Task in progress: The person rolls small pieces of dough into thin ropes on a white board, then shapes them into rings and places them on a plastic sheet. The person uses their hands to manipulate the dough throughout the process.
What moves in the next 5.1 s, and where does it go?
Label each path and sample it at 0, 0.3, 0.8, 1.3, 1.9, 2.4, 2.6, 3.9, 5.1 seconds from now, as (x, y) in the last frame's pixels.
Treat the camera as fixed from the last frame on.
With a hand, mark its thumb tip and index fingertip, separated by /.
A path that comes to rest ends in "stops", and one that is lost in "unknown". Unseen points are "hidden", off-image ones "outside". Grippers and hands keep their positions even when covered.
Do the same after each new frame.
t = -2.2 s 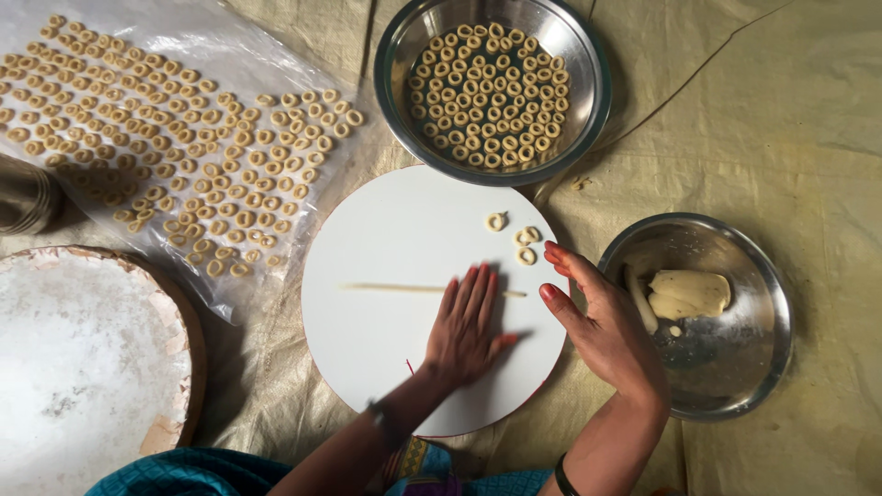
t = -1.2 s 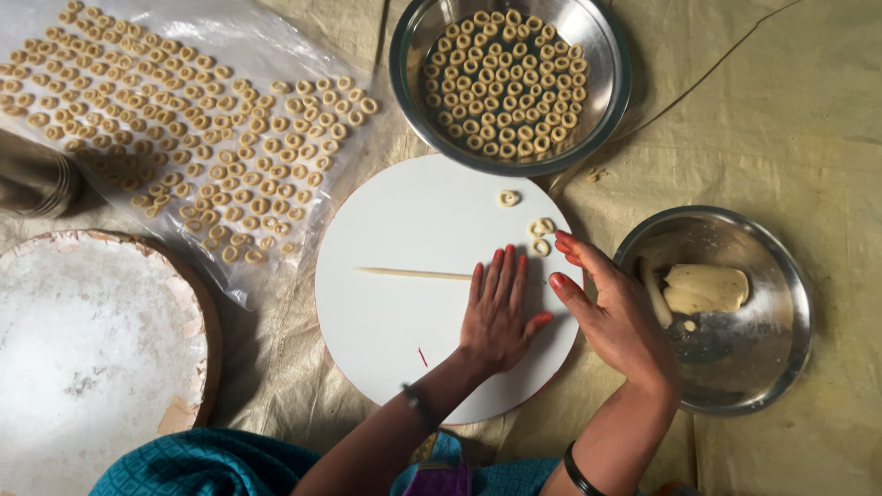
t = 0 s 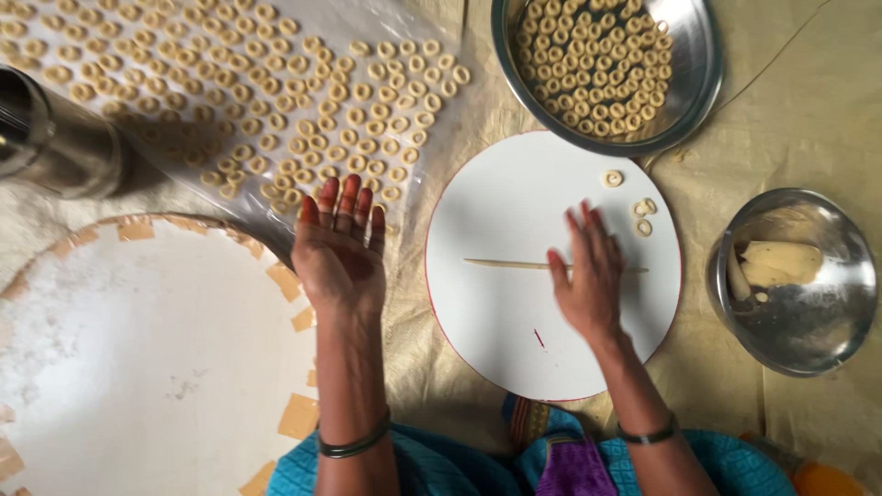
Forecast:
thin dough rope: (546, 266) (546, 266) (546, 266) (546, 266) (546, 266) (546, 266) (546, 266) (572, 230) (554, 252)
left hand: (320, 213)/(333, 182) (313, 217)/(334, 193) (348, 236)/(356, 218) (380, 249)/(379, 234) (420, 247)/(423, 227) (424, 227)/(415, 211) (416, 192)/(418, 179) (406, 157)/(425, 149) (422, 154)/(436, 146)
right hand: (547, 255)/(562, 215) (539, 406)/(537, 373) outside outside outside (612, 350)/(607, 322) (558, 286)/(562, 252) (466, 196)/(471, 147) (566, 245)/(565, 200)

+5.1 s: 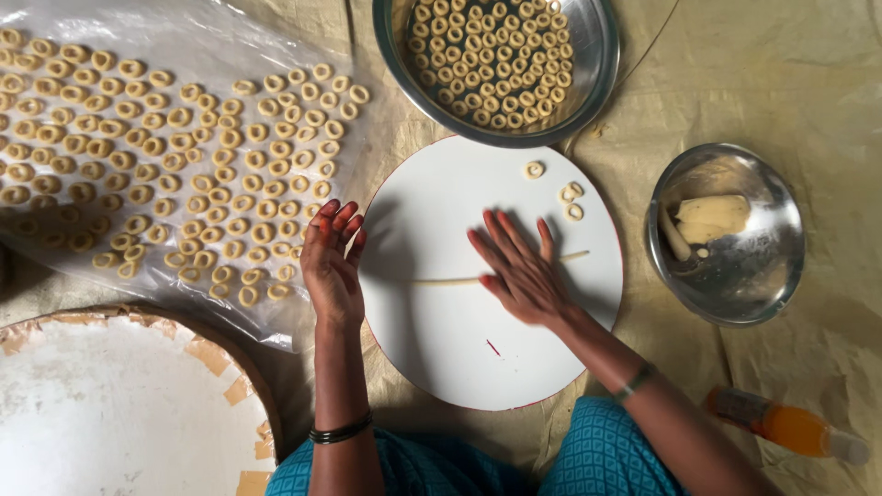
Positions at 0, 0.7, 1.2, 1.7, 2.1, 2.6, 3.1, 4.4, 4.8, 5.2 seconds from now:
thin dough rope: (474, 280) (491, 270) (492, 256) (522, 266) (510, 241) (505, 237) (507, 241) (507, 242) (453, 246) (451, 241)
left hand: (317, 220)/(332, 205) (322, 220)/(332, 203) (319, 222)/(330, 206) (315, 223)/(326, 208) (312, 224)/(323, 208) (312, 225)/(323, 208) (317, 231)/(324, 211) (383, 232)/(390, 221) (425, 260)/(432, 268) (429, 259)/(439, 266)
right hand: (482, 275)/(473, 231) (524, 244)/(522, 199) (512, 206)/(516, 159) (422, 284)/(411, 234) (414, 204)/(413, 159) (407, 198)/(405, 154) (402, 217)/(395, 173) (442, 265)/(440, 256) (460, 248)/(458, 245) (462, 242)/(456, 233)

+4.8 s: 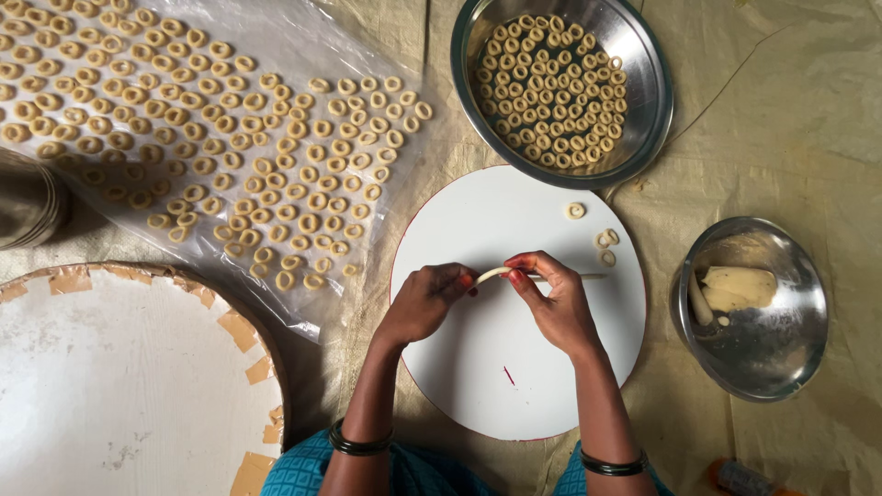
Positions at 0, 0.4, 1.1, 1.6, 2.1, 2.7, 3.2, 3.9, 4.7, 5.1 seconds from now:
thin dough rope: (499, 271) (499, 265) (516, 284) (495, 267) (495, 270) (536, 285) (487, 295) stops
small dough ring: hidden hidden hidden hidden hidden (444, 239) (452, 247) (456, 244) (474, 268) (478, 259)
left hand: (471, 280)/(474, 289) (476, 280)/(484, 289) (476, 270)/(484, 265) (479, 283)/(488, 267) (478, 282)/(482, 270) (444, 254)/(451, 239) (457, 266)/(458, 255) (463, 269)/(460, 262) (464, 274)/(467, 276) (466, 267)/(470, 263)
right hand: (507, 274)/(504, 271) (511, 269)/(504, 259) (480, 282)/(479, 272) (484, 289)/(476, 290) (484, 290)/(478, 293) (468, 290)/(469, 271) (482, 273)/(476, 261) (490, 267)/(480, 259) (487, 274)/(477, 266) (485, 268)/(484, 257)

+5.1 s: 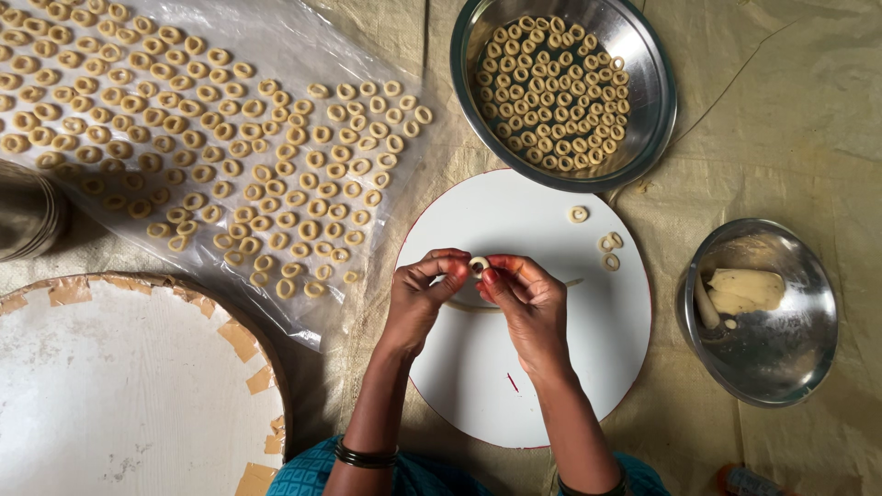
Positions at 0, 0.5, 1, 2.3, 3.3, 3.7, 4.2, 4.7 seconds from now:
thin dough rope: (489, 307) (489, 307) (489, 307) (498, 277) (481, 270) (486, 279) (492, 278) (469, 324)
small dough ring: (478, 265) (481, 261) (583, 241) stops
small dough ring: hidden hidden hidden hidden hidden hidden (470, 266) (442, 245)
left hand: (467, 273)/(471, 268) (470, 275)/(470, 258) (467, 272)/(464, 254) (478, 286)/(485, 295) (474, 277)/(481, 263) (479, 293)/(484, 271) (469, 281)/(465, 267) (440, 260)/(448, 249)
right hand: (486, 274)/(485, 263) (493, 270)/(492, 260) (588, 245)/(590, 237) (512, 279)/(511, 274) (480, 289)/(473, 291) (486, 299)/(479, 303) (492, 287)/(489, 292) (479, 289)/(481, 273)

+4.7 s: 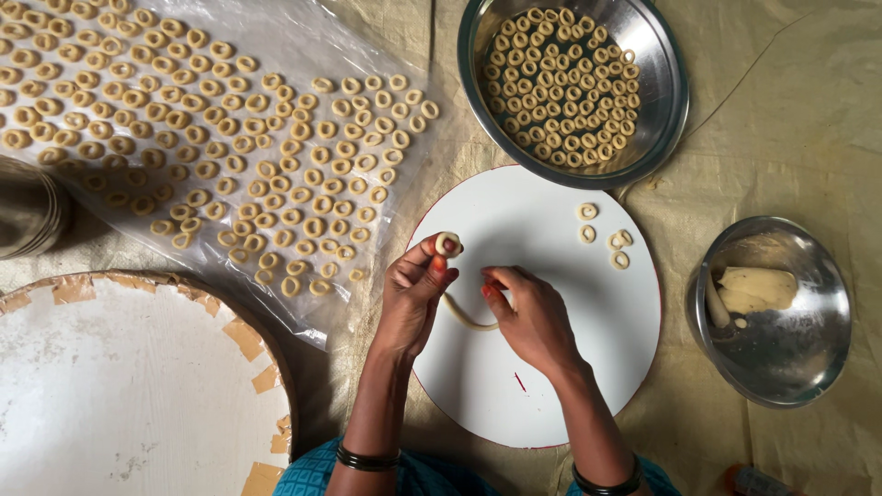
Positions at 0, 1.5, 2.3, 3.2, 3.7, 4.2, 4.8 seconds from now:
small dough ring: (448, 244) (458, 259) (493, 256) (492, 267) (478, 260) (471, 262) (478, 266)
left hand: (445, 258)/(454, 247) (468, 277)/(466, 267) (474, 271)/(473, 247) (486, 278)/(486, 263) (470, 270)/(472, 255) (476, 277)/(473, 251) (481, 281)/(472, 244)
right hand: (485, 288)/(487, 271) (491, 277)/(482, 269) (503, 267)/(499, 262) (495, 272)/(490, 260) stops

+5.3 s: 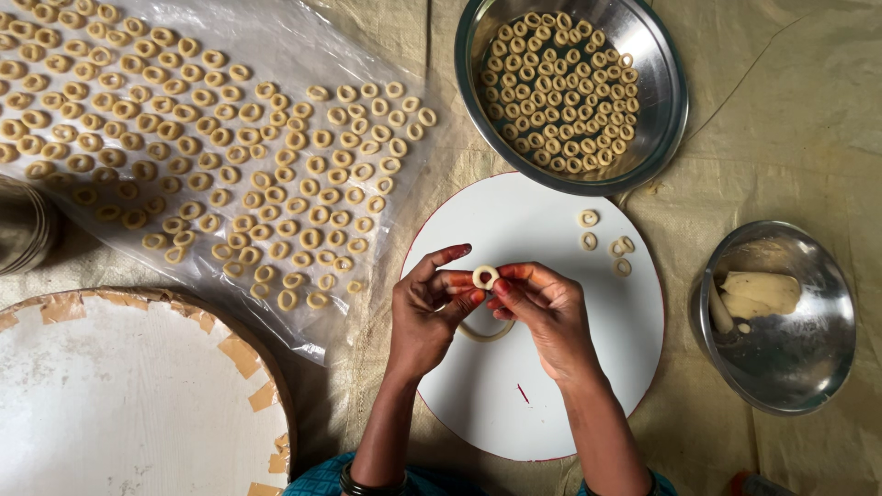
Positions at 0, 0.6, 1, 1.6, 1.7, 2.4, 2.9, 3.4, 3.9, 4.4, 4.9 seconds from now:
thin dough rope: (484, 338) (484, 338) (484, 338) (484, 338) (474, 334) (482, 317) (502, 284) (486, 323) (468, 297) (468, 296) (469, 303)
small dough ring: (485, 277) (618, 248) stops
left hand: (480, 293)/(469, 251) (474, 294)/(464, 259) (469, 289)/(464, 260) (456, 282)/(453, 258) (455, 282)/(453, 259) (468, 286)/(474, 281) (480, 301)/(488, 304) (459, 284)/(469, 284) (464, 288)/(471, 275) (470, 299)/(471, 280) (472, 301)/(468, 292)
right hand: (500, 281)/(493, 276) (621, 250)/(624, 245) (636, 253)/(638, 227) (472, 375)/(474, 340) (480, 365)/(478, 345) (488, 322)/(490, 315) (517, 281)/(513, 272) (477, 293)/(470, 283) (473, 304)/(467, 291) (481, 301)/(485, 288) (485, 296)/(483, 286)

